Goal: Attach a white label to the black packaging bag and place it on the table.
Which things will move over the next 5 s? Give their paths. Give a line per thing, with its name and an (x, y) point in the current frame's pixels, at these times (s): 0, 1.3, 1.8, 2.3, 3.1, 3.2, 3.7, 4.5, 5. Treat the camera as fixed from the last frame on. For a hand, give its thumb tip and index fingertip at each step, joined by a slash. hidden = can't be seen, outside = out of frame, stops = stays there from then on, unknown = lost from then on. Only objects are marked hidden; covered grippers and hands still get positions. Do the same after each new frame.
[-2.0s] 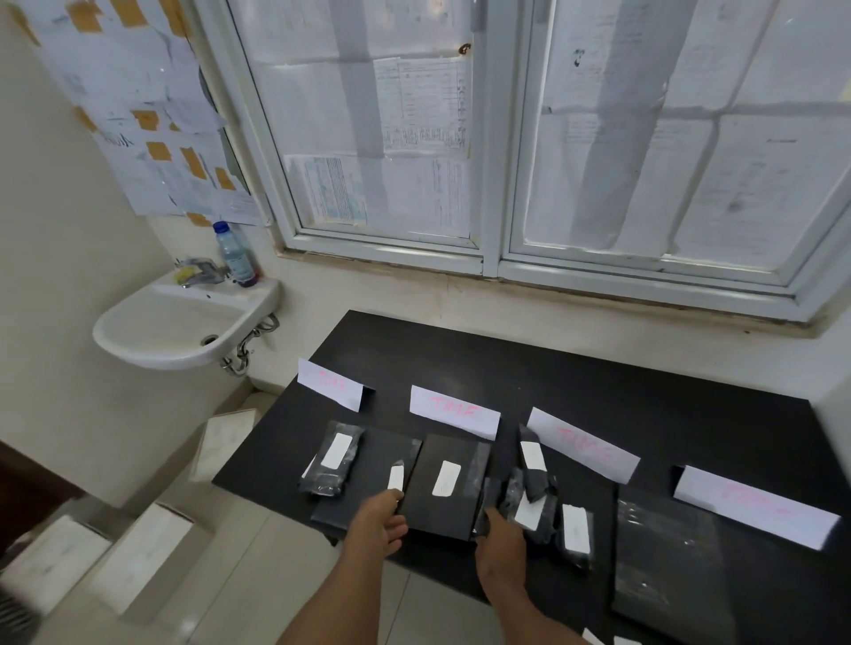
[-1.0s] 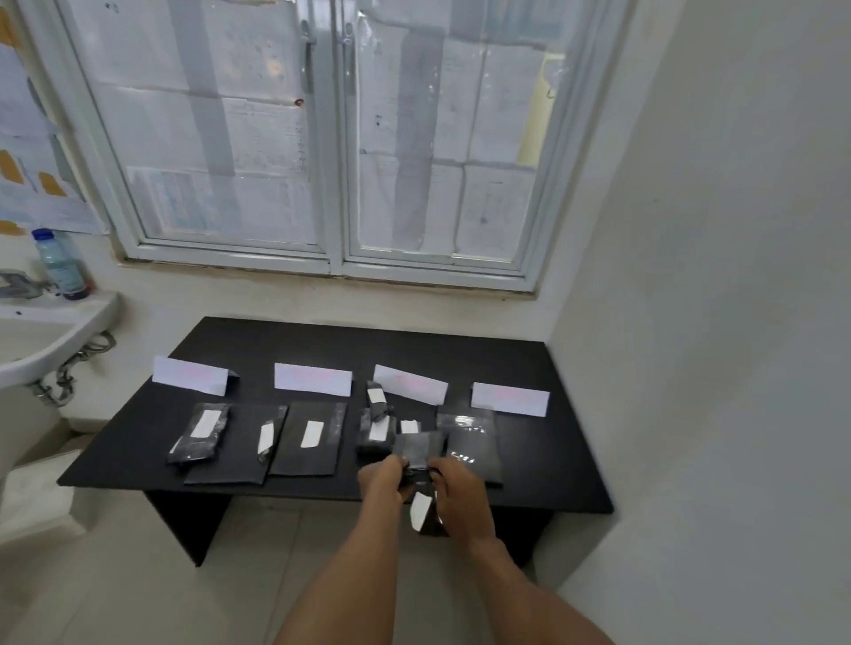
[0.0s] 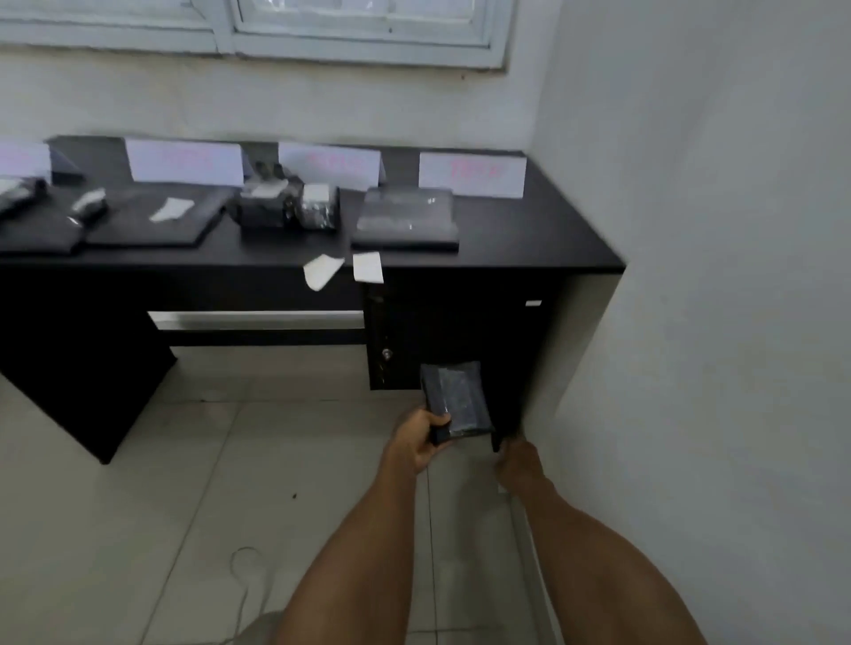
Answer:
small black packaging bag: (456, 400) (428, 453) (420, 463) (431, 466) (494, 91) outside outside outside outside
white label: (503, 487) (490, 471) (490, 476) (479, 473) (586, 144) (570, 19) outside outside outside
left hand: (450, 429)/(450, 415) (426, 470)/(426, 457) (418, 479)/(417, 464) (427, 483)/(427, 467) (477, 150)/(485, 121) (443, 31)/(447, 19) outside outside outside
right hand: (499, 458)/(508, 442) (490, 481)/(499, 470) (488, 488)/(496, 481) (483, 485)/(499, 470) (603, 149)/(600, 164) (585, 16)/(583, 42) outside outside outside

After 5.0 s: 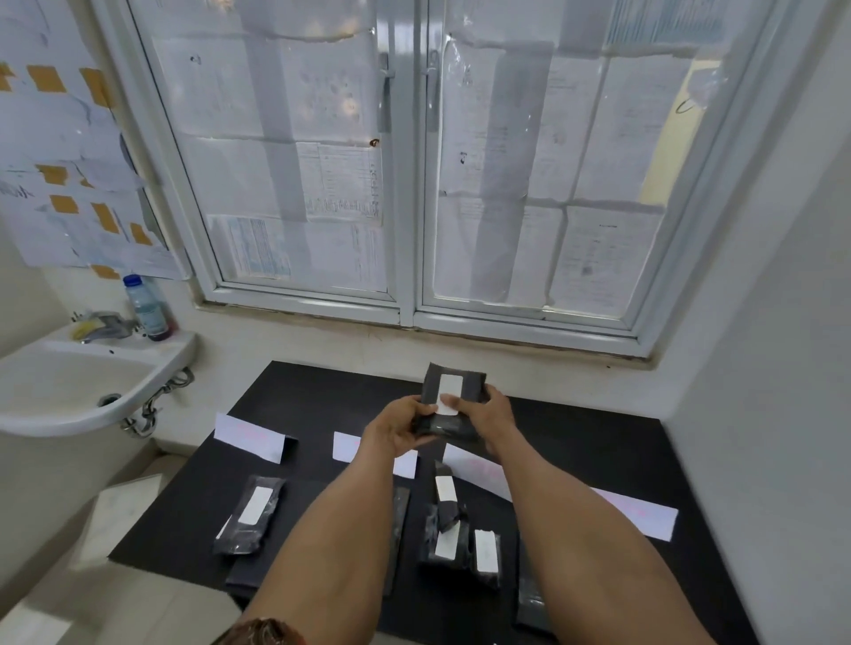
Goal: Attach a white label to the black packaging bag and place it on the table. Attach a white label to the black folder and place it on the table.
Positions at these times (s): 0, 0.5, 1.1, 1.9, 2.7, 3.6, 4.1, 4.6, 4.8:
small black packaging bag: (452, 400) (417, 483) (399, 502) stops
white label: (449, 394) (414, 479) (400, 499) stops
matte black folder: (282, 532) (282, 532) (282, 532) (282, 532) (282, 524) (512, 472) (535, 491) (508, 503) (507, 502)
white label: outside outside outside outside outside outside outside outside (570, 622)
left hand: (435, 415)/(441, 406) (343, 451)/(342, 449) (275, 455)/(275, 458) (258, 465)/(256, 470) (262, 453)/(260, 460) (489, 449)/(489, 451) (513, 474)/(512, 474) (486, 490)/(485, 488) (483, 488)/(482, 488)
right hand: (441, 398)/(463, 391) (418, 481)/(435, 463) (329, 486)/(348, 477) (284, 527)/(320, 474) (299, 498)/(319, 496) (546, 436)/(550, 451) (555, 628)/(563, 637) outside (577, 622)/(586, 639)

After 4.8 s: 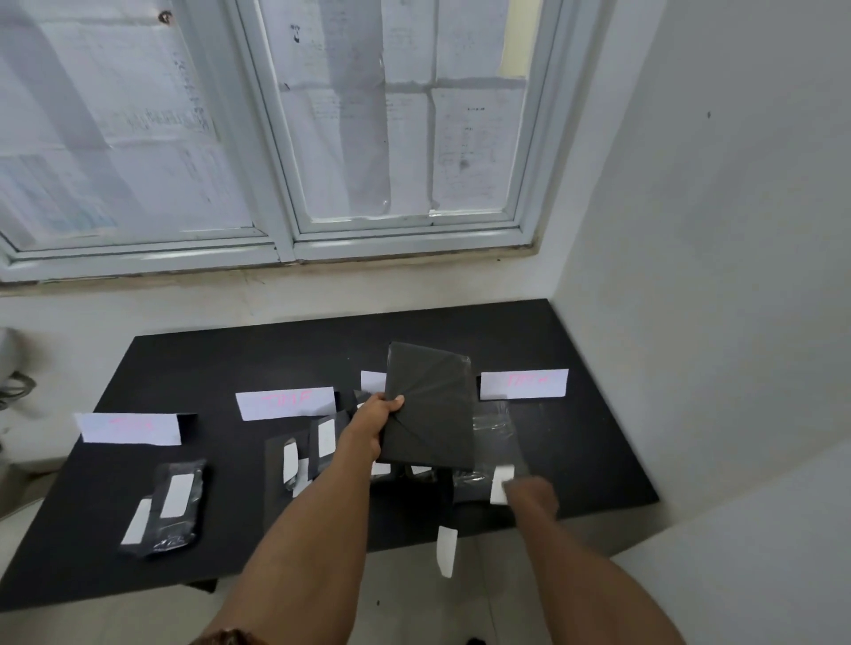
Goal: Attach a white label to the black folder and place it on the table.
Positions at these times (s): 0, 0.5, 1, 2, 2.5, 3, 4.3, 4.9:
matte black folder: (429, 406) (452, 359) (441, 354) (331, 376) (255, 465) (245, 490) (253, 483) (253, 483)
white label: (501, 484) (460, 345) (445, 346) (330, 367) (254, 456) (245, 480) stops
white label: (447, 551) (447, 551) (447, 551) (447, 551) (447, 551) (447, 551) (461, 509) (516, 471)
left hand: (403, 402)/(403, 401) (426, 363)/(424, 361) (412, 359)/(411, 357) (300, 377)/(295, 378) (210, 462)/(208, 469) (201, 467)/(196, 476) (387, 431)/(370, 442) (456, 426)/(444, 433)
right hand: (507, 484)/(516, 493) (465, 343)/(465, 354) (450, 349)/(489, 309) (390, 421)/(395, 407) (288, 490)/(286, 490) (276, 506)/(287, 505) (458, 495)/(469, 510) (501, 446)/(550, 414)

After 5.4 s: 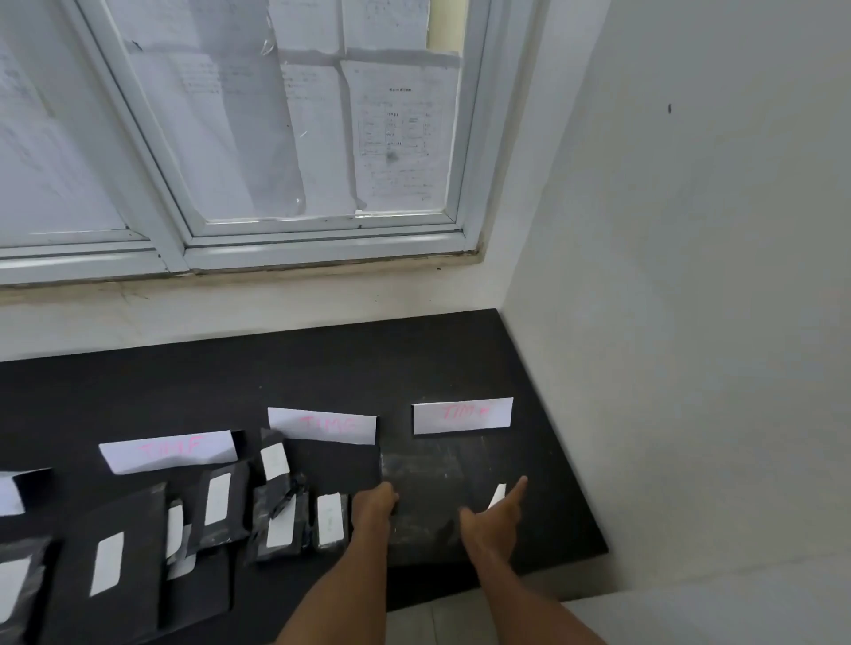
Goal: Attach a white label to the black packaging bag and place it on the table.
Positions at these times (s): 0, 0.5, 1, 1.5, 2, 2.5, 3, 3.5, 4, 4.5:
large glossy black bag: (432, 503) (411, 360) (355, 278) (352, 289) (344, 266) (322, 285) (401, 399) (423, 491) (417, 499) (413, 490)
white label: (497, 496) (497, 336) (362, 286) (342, 280) (331, 257) (308, 278) (393, 393) (414, 495) (406, 495) (396, 504)
left hand: (398, 500)/(396, 506) (377, 374)/(381, 371) (315, 296)/(324, 294) (299, 305)/(312, 297) (283, 286)/(298, 277) (302, 316)/(274, 294) (274, 434)/(279, 422) (216, 532)/(223, 521) (209, 514)/(228, 503) (150, 527)/(176, 493)
right hand: (463, 515)/(524, 479) (483, 331)/(524, 314) (357, 292)/(407, 224) (327, 302)/(346, 231) (318, 286)/(356, 214) (339, 285)/(398, 238) (436, 411)/(429, 405) (457, 507)/(458, 493) (437, 495)/(433, 481) (317, 473)/(339, 452)

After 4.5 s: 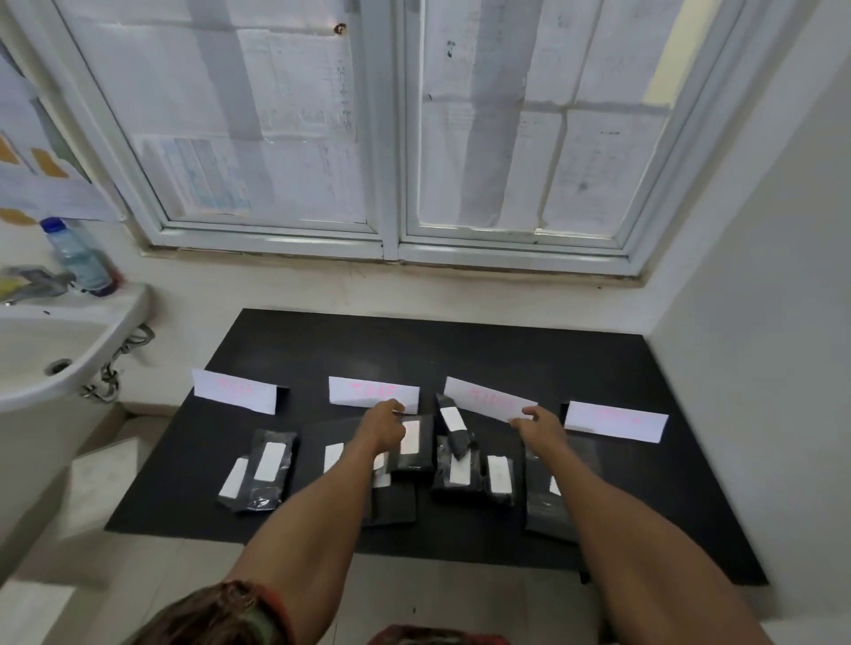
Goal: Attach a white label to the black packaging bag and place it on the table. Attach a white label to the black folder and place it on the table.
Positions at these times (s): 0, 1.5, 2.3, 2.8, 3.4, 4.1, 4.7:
matte black folder: (326, 461) (342, 427) (461, 326) (488, 341) (486, 347) stops
white label: (332, 456) (334, 414) (456, 318) (485, 338) (484, 345) stops
left hand: (392, 429)/(402, 413) (285, 378)/(282, 369) (410, 322)/(411, 319) (450, 347)/(451, 347) (456, 350)/(460, 349) (427, 341)/(431, 346) (350, 385)/(354, 382)
right hand: (510, 422)/(521, 413) (364, 415)/(356, 413) (497, 338)/(494, 333) (517, 334)/(520, 341) (519, 351)/(521, 344) (489, 360)/(488, 358) (453, 398)/(462, 380)

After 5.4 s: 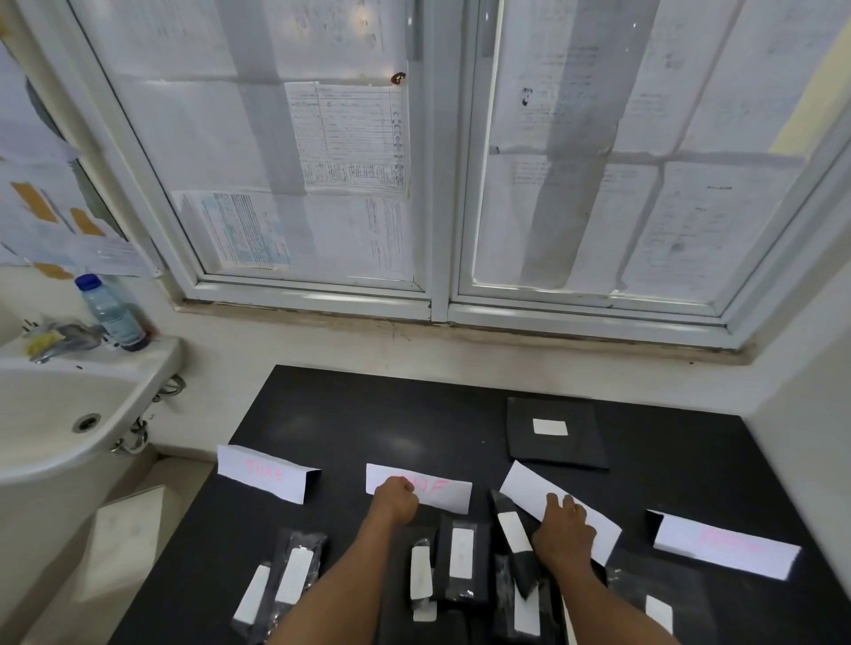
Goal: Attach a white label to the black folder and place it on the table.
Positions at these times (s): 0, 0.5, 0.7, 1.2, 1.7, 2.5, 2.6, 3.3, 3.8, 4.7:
slim black labeled packet: (516, 537) (516, 537) (516, 537) (516, 537) (516, 537) (489, 473) (476, 467) (418, 422) (425, 428) (417, 422)
folded paper sign with pink writing: (561, 512) (561, 508) (559, 507) (557, 489) (565, 503) (591, 510) stops
left hand: (404, 500)/(410, 488) (421, 484)/(423, 475) (423, 480)/(424, 473) (439, 472)/(440, 468) (438, 480)/(438, 474) (450, 471)/(428, 449) (443, 461)/(433, 449) (371, 421)/(374, 418) (388, 414)/(386, 423) (359, 414)/(360, 420)
right hand: (549, 526)/(550, 497) (568, 532)/(559, 497) (571, 532)/(563, 501) (585, 502)/(573, 485) (571, 526)/(568, 502) (510, 514)/(508, 476) (493, 506)/(490, 465) (448, 439)/(446, 410) (445, 433)/(442, 412) (432, 438)/(427, 422)

